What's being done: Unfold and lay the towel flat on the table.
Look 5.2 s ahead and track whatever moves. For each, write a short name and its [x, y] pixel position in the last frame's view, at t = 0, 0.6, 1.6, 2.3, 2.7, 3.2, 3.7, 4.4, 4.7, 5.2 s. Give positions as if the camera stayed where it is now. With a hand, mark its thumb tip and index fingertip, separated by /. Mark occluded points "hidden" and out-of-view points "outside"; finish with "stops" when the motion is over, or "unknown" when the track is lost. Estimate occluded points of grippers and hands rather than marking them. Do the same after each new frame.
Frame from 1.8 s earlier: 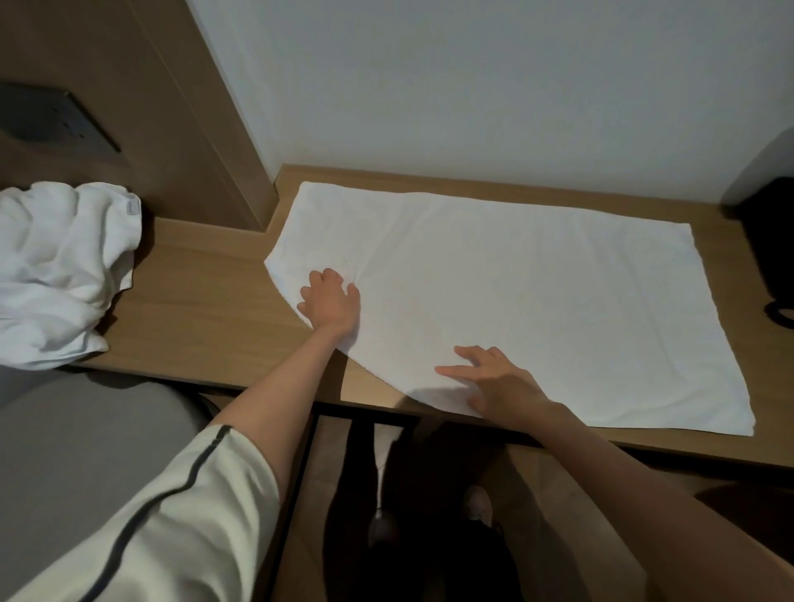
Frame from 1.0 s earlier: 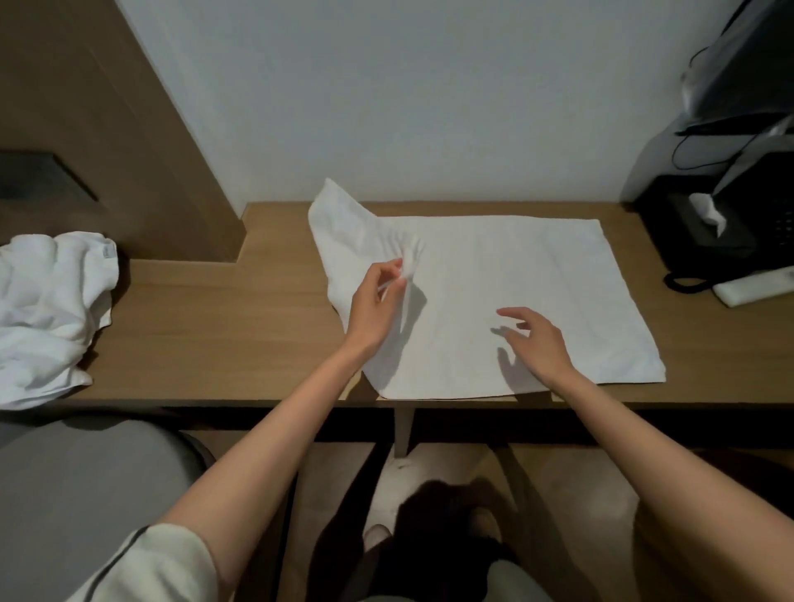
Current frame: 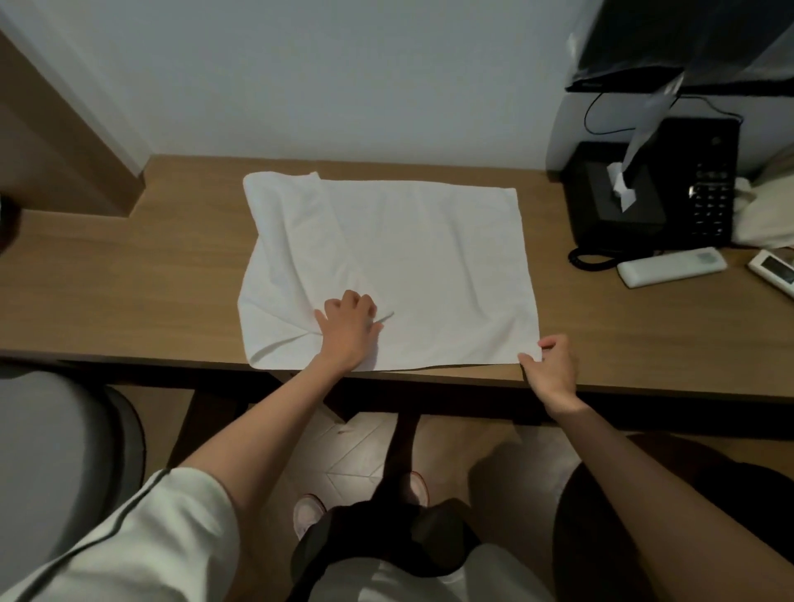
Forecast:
white towel: [391, 271] [366, 276] [334, 293] [311, 351] outside [212, 549] [295, 335] [337, 299] [348, 274] [348, 274]
left hand: [377, 318]/[368, 307] [335, 260]/[331, 272] [296, 284]/[291, 283] [115, 408]/[147, 383] outside outside [146, 269]/[152, 245] [248, 190]/[246, 181] [269, 170]/[267, 155] [304, 188]/[293, 170]
right hand: [523, 355]/[538, 343] [418, 265]/[414, 260] [343, 212]/[340, 202] [368, 253]/[379, 232] [403, 567]/[408, 564] [393, 462]/[398, 452] [415, 252]/[421, 249] [419, 190]/[430, 190] [392, 187]/[402, 164] [378, 198]/[392, 175]

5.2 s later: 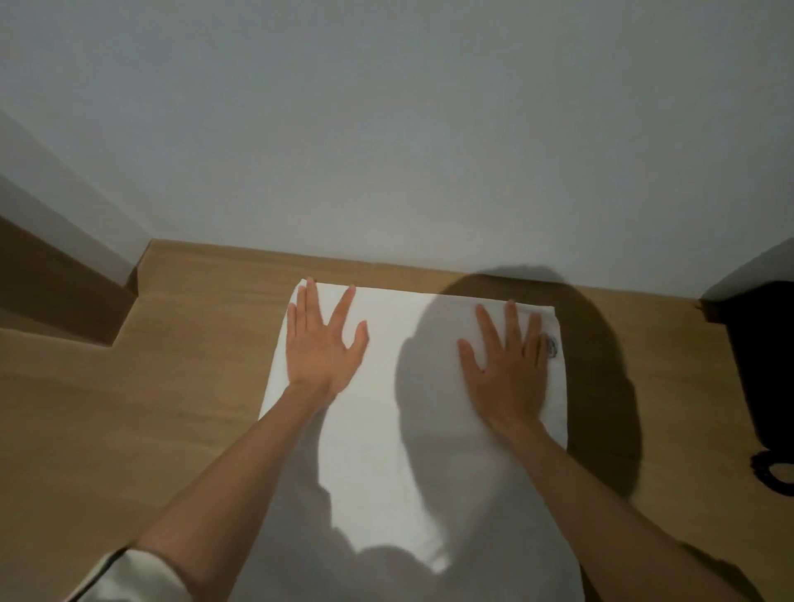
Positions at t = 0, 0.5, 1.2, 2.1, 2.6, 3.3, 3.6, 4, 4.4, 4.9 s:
white towel: [416, 428] [416, 428] [416, 428] [408, 426] [410, 435] [413, 431] [415, 437] [400, 462] [403, 461] [410, 460]
left hand: [360, 320]/[345, 285] [391, 365]/[378, 323] [383, 402]/[370, 355] [477, 486]/[469, 430] [465, 506]/[465, 447] outside/[337, 574] outside/[302, 599] outside outside outside/[345, 560]
right hand: [465, 342]/[485, 305] [457, 358]/[472, 322] [473, 414]/[479, 373] [549, 534]/[566, 549] [573, 558]/[598, 535] [568, 570]/[560, 548] [571, 601]/[561, 577] outside outside outside/[520, 552]

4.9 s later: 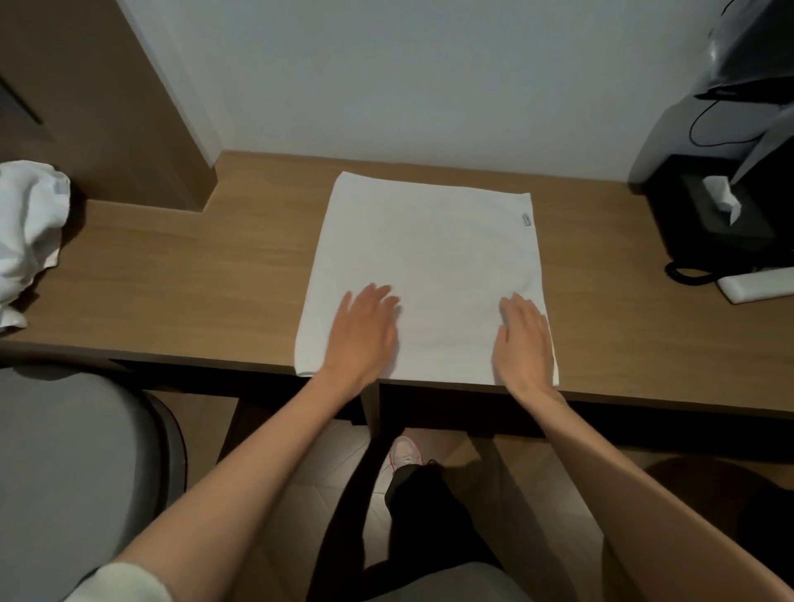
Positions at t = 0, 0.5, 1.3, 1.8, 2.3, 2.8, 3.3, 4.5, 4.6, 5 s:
left hand: [392, 313]/[395, 292] [411, 291]/[403, 262] [401, 231]/[386, 206] [423, 212]/[412, 187] [378, 199]/[360, 177] [378, 261]/[366, 237] [405, 294]/[385, 265] [282, 373]/[334, 337] [287, 370]/[332, 340] [300, 355]/[320, 347]
right hand: [510, 324]/[510, 295] [499, 318]/[507, 290] [480, 254]/[483, 230] [456, 215]/[451, 195] [478, 213]/[482, 192] [471, 268]/[475, 238] [445, 301]/[454, 269] [543, 392]/[500, 342] [529, 384]/[502, 343] [534, 382]/[519, 361]

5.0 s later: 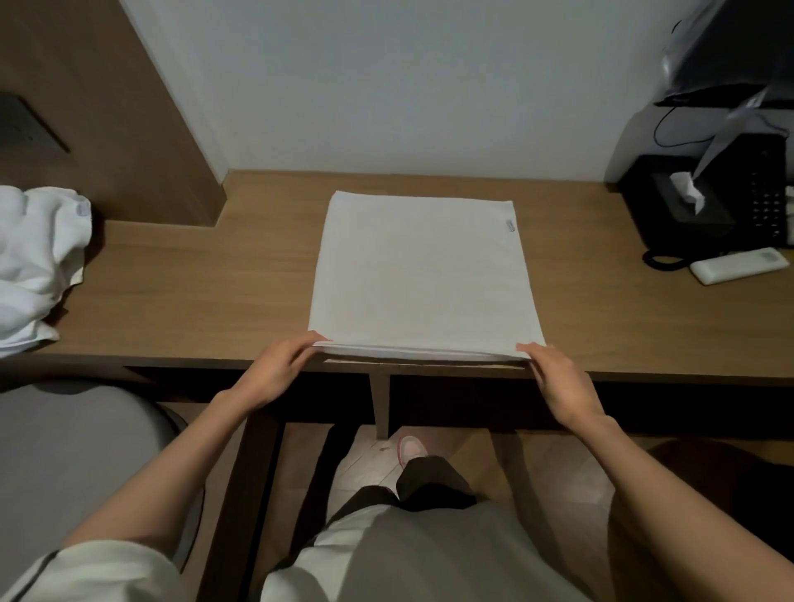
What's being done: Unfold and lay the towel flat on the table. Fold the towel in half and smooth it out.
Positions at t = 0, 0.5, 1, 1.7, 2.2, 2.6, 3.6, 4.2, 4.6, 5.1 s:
white towel: [424, 273] [417, 289] [421, 267] [418, 275] [419, 265] [419, 264] [420, 268] [420, 267] [420, 272] [420, 302]
left hand: [319, 349]/[336, 341] [296, 268]/[304, 271] [318, 193]/[323, 207] [332, 202]/[333, 221] [328, 219]/[320, 226] [319, 247]/[314, 262] [406, 258]/[400, 233] [344, 238]/[332, 219] [338, 245]/[330, 228] [314, 274]/[312, 246]
right hand: [531, 363]/[516, 345] [534, 287]/[532, 292] [524, 213]/[521, 224] [506, 216]/[508, 225] [506, 228]/[528, 225] [511, 265]/[517, 277] [435, 263]/[441, 233] [486, 257]/[502, 234] [489, 262]/[505, 247] [499, 276]/[511, 244]

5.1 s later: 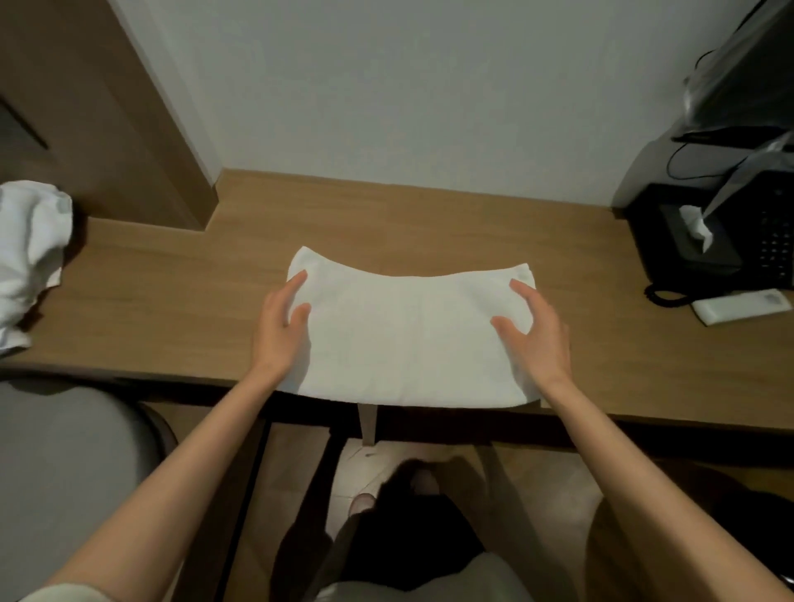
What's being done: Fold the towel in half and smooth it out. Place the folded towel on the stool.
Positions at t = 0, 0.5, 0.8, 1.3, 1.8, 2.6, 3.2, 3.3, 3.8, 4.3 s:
white towel: [413, 338] [425, 501] outside outside hidden hidden outside outside outside outside
left hand: [303, 301]/[302, 270] [291, 490]/[265, 451] outside outside unknown
right hand: [497, 315]/[513, 282] [507, 429]/[511, 389] [490, 570]/[478, 529] outside outside outside outside outside outside outside

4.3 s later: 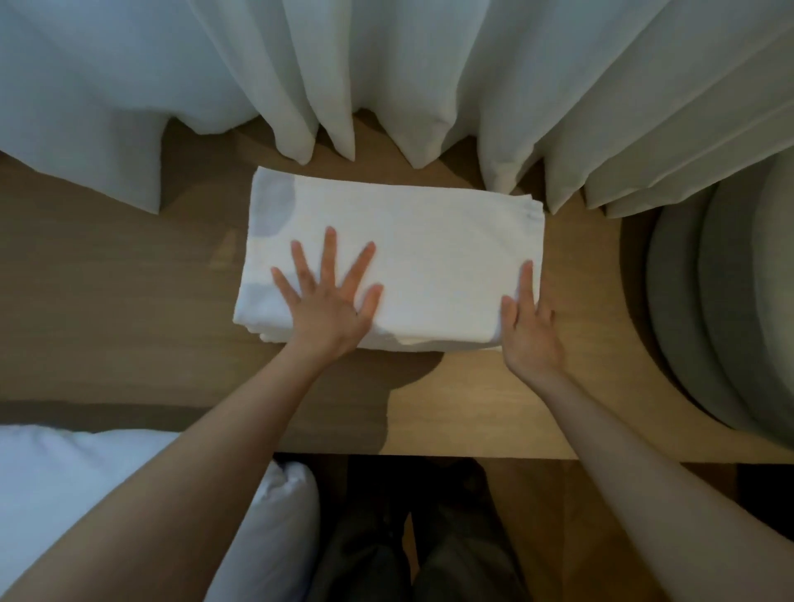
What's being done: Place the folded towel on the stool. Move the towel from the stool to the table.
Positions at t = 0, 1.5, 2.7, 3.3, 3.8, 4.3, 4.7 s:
left hand: [375, 286]/[361, 240] outside unknown
right hand: [504, 292]/[530, 258] outside unknown

